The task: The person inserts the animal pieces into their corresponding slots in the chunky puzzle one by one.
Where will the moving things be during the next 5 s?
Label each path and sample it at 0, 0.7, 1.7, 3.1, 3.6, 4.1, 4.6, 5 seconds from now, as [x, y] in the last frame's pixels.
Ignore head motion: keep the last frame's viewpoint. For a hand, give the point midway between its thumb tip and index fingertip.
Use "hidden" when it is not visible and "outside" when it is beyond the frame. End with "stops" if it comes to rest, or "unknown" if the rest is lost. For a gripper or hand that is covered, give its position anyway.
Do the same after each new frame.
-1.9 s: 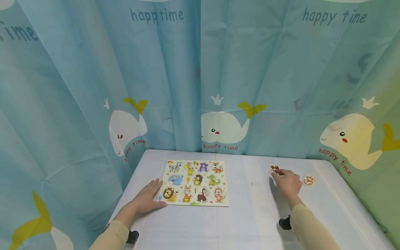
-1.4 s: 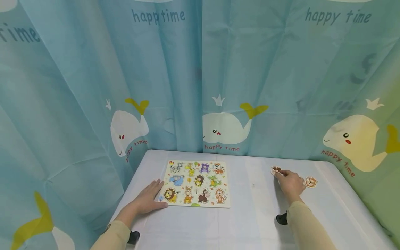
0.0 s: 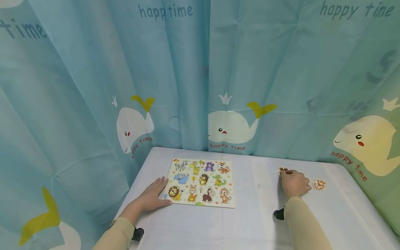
dark brown animal puzzle piece: [283, 171] [282, 170] [271, 177] [264, 190] stops
right hand: [288, 175] [288, 175] [275, 180] [269, 193] stops

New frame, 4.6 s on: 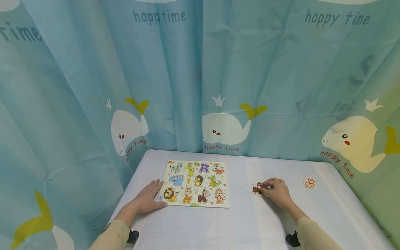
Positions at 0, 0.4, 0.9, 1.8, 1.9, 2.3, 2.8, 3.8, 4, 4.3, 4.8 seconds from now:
dark brown animal puzzle piece: [257, 190] [257, 190] [257, 189] [236, 188] [233, 188] [221, 188] [210, 191] [203, 197] stops
right hand: [260, 189] [261, 190] [260, 190] [239, 187] [236, 187] [224, 187] [212, 190] [205, 196] stops

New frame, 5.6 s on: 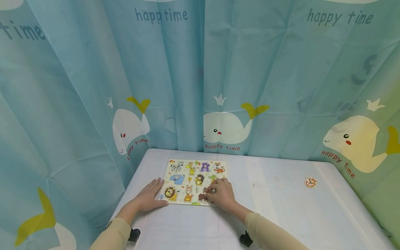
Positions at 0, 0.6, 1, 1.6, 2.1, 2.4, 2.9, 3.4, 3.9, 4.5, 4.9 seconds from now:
orange monkey puzzle piece: [311, 183] [311, 183] [311, 183] [311, 183] [311, 183] [310, 182] [310, 182] [310, 181] [307, 181] [305, 181] [293, 176]
right hand: [205, 195] [205, 195] [220, 183] [255, 174] [287, 177] [303, 181] [316, 183] [316, 184] [314, 185] [312, 183] [298, 177]

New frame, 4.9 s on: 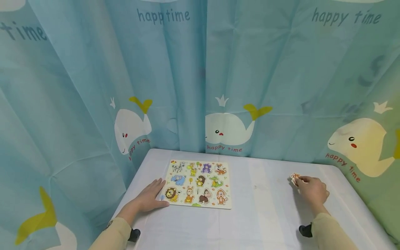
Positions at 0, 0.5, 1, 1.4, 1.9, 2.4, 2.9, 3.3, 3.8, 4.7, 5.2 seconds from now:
orange monkey puzzle piece: [296, 179] [273, 182] [263, 190] [261, 195] stops
right hand: [301, 180] [278, 183] [266, 191] [263, 196] [263, 197] [263, 198] [263, 197] [263, 193] [260, 195] stops

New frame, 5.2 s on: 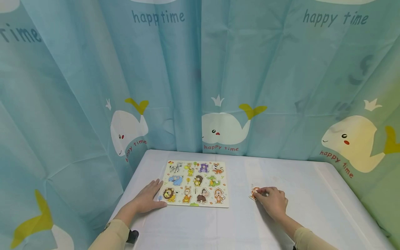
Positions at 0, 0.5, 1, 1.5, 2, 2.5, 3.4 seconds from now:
orange monkey puzzle piece: [256, 194] [256, 194] [251, 190] [237, 190] [227, 192] [220, 195] hidden
right hand: [257, 195] [257, 195] [253, 191] [238, 192] [227, 194] [221, 197] unknown

